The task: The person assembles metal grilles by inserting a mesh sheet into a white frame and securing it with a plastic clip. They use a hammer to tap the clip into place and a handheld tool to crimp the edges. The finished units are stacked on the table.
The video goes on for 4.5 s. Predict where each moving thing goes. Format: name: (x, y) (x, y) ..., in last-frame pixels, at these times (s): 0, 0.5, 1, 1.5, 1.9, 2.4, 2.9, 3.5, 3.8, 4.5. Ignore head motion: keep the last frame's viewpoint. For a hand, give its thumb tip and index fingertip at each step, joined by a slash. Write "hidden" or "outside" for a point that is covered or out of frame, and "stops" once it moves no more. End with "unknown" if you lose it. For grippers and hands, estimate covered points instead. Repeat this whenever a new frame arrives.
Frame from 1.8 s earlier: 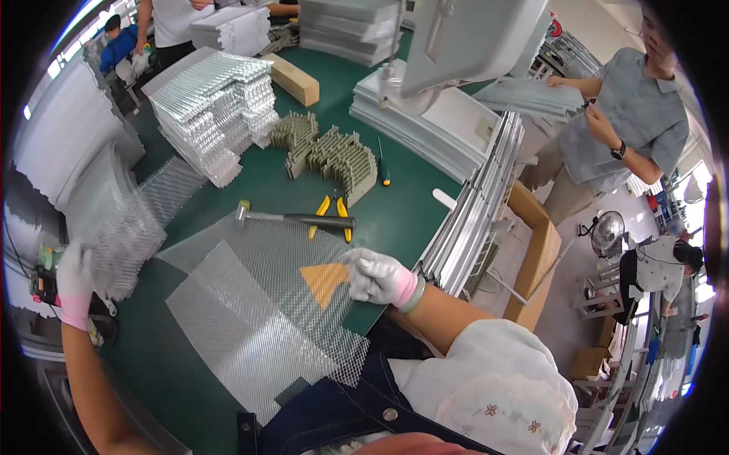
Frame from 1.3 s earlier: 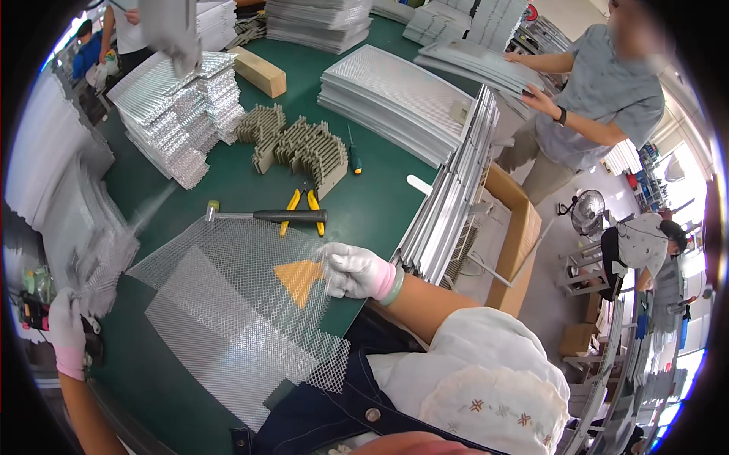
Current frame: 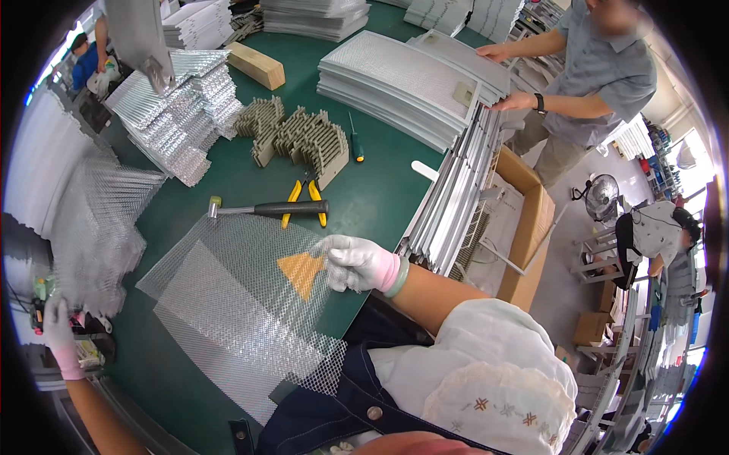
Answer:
expanded metal mesh sheet: (255, 284) (277, 264) (243, 294) (235, 271) (223, 300) (223, 305) (178, 334) (230, 330) stops
expanded metal mesh sheet: (105, 227) (93, 244) (92, 249) hidden hidden hidden hidden hidden hidden hidden
left hand: (67, 305)/(66, 297) (58, 327)/(54, 314) (62, 295)/(40, 278) (223, 351)/(213, 338) (233, 355)/(216, 342) (222, 356)/(210, 345) (186, 384)/(170, 367) (208, 366)/(164, 360) (220, 369)/(179, 357) (260, 361)/(229, 338)
right hand: (331, 250)/(312, 252) (351, 245)/(328, 249) (326, 251)/(306, 254) (305, 272)/(286, 269) (305, 305)/(283, 292) (301, 301)/(280, 256) (316, 320)/(286, 268) (509, 126)/(491, 126) (498, 114)/(484, 116) (485, 119)/(478, 118)

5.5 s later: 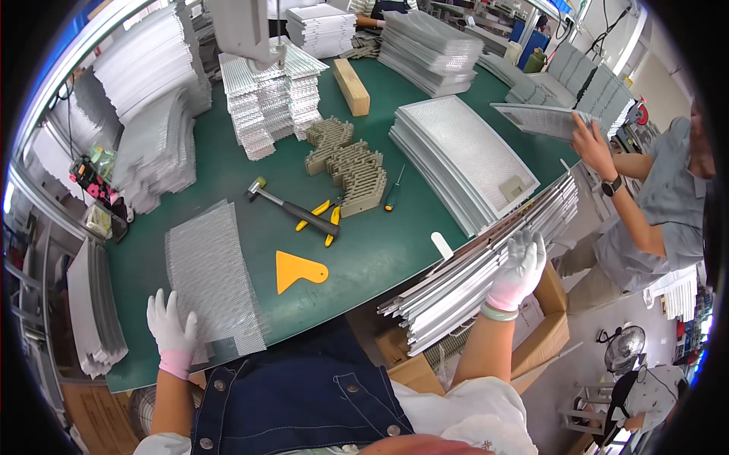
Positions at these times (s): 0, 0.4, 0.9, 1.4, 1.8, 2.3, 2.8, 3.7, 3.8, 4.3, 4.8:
expanded metal mesh sheet: (213, 279) (213, 279) (217, 287) (212, 294) (218, 292) (213, 278) (214, 271) stops
notched metal mesh sheet: (213, 287) (213, 287) (218, 296) (210, 303) (218, 300) (213, 286) (215, 280) stops
stack of white-framed grilles: (552, 176) (552, 176) (552, 176) (552, 176) (552, 176) (552, 176) (552, 176) (497, 168) (499, 171) (505, 215) (484, 239)
white-framed mesh grille: hidden hidden hidden hidden hidden hidden (524, 175) (519, 173) (522, 176) (548, 224) (526, 244)
left hand: (188, 317)/(171, 293) (197, 324)/(178, 302) (196, 315)/(179, 311) (185, 323)/(164, 307) (196, 318)/(177, 305) (195, 317)/(189, 304) (203, 324)/(185, 304) (189, 315)/(178, 297) (189, 315)/(177, 297) (193, 309)/(184, 289) (197, 310)/(187, 290)
right hand: (534, 246)/(537, 234) (527, 236)/(525, 220) (248, 314)/(267, 289) (251, 326)/(264, 304) (257, 316)/(270, 296) (251, 307)/(266, 289) (486, 260)/(471, 261) (527, 209)/(520, 207) (531, 217)/(525, 211) (556, 269)/(550, 250) (563, 287)/(560, 274)

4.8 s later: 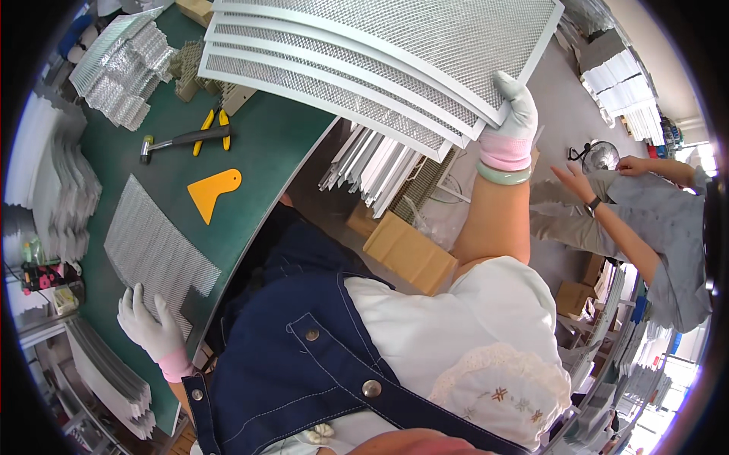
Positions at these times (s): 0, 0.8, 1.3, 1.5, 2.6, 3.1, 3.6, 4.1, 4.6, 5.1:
expanded metal mesh sheet: (156, 250) (156, 250) (155, 259) (155, 263) (105, 316) stops
notched metal mesh sheet: (158, 258) (158, 258) (160, 273) (161, 279) (141, 365) stops
stack of white-framed grilles: (382, 57) (236, 174) (127, 309) (122, 353) (147, 291) (129, 271) stops
white-framed mesh grille: (421, 28) (208, 154) (102, 306) (100, 363) (142, 279) (133, 285) (97, 300) (135, 274) (146, 225) (145, 217)
black-handled hammer: (186, 139) (186, 139) (186, 139) (186, 139) (221, 155) (214, 135) (268, 126) (346, 52) (296, 41) (257, 31)
left hand: (154, 296)/(136, 285) (147, 233)/(178, 195) (157, 398)/(154, 374) (168, 445)/(158, 424) (119, 328)/(106, 329) (184, 292)/(159, 276) unknown
right hand: (502, 77)/(491, 65) (430, 90)/(401, 70) (151, 198)/(157, 194) (190, 295)/(168, 254) (238, 182)/(246, 184) (217, 171)/(219, 164) (290, 155)/(295, 143) (375, 94)/(377, 73) (365, 70)/(343, 27) (342, 46)/(299, 8)

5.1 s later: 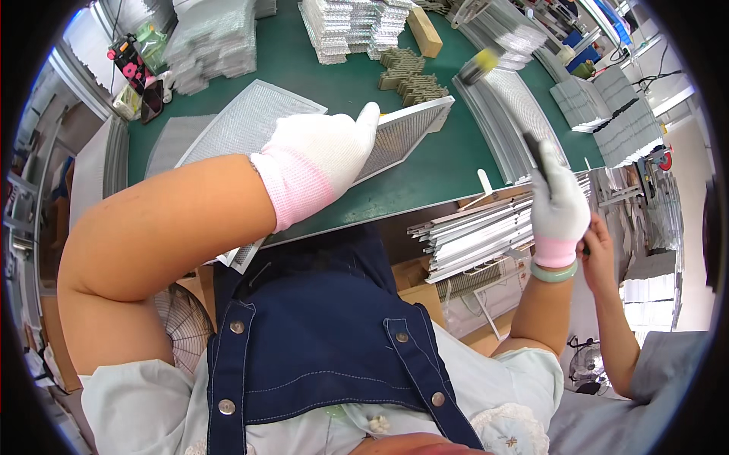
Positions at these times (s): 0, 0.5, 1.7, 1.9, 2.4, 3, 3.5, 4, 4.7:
white-framed mesh grille: (385, 140) (383, 140) (430, 153) (405, 175) (396, 174) (395, 179) (397, 181) (394, 181) (419, 187)
black-handled hammer: (524, 131) (510, 135) (532, 122) (512, 173) (499, 232) (507, 244) (502, 243) (494, 242) (516, 203)
left hand: (334, 148)/(364, 107) (334, 148)/(362, 109) (421, 224)/(447, 198) (415, 222)/(436, 196) (412, 223)/(432, 208) (397, 228)/(420, 204) (397, 227)/(420, 202) (399, 228)/(419, 203) (365, 168)/(355, 151)
right hand: (538, 172)/(545, 139) (528, 175)/(527, 145) (492, 194)/(462, 164) (497, 188)/(484, 185) (495, 260)/(509, 243) (503, 276)/(516, 253) (494, 276)/(506, 254) (486, 274)/(502, 253) (485, 213)/(498, 206)

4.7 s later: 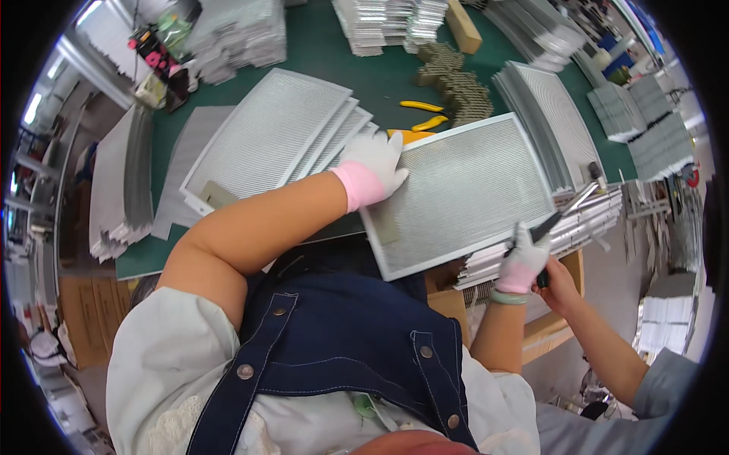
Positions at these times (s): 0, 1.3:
stack of white-framed grilles: (271, 139) (279, 166)
white-framed mesh grille: (456, 193) (528, 182)
black-handled hammer: (555, 218) (410, 165)
left hand: (400, 169)/(390, 150) (321, 161)/(320, 125)
right hand: (521, 225)/(534, 218) (420, 212)/(427, 175)

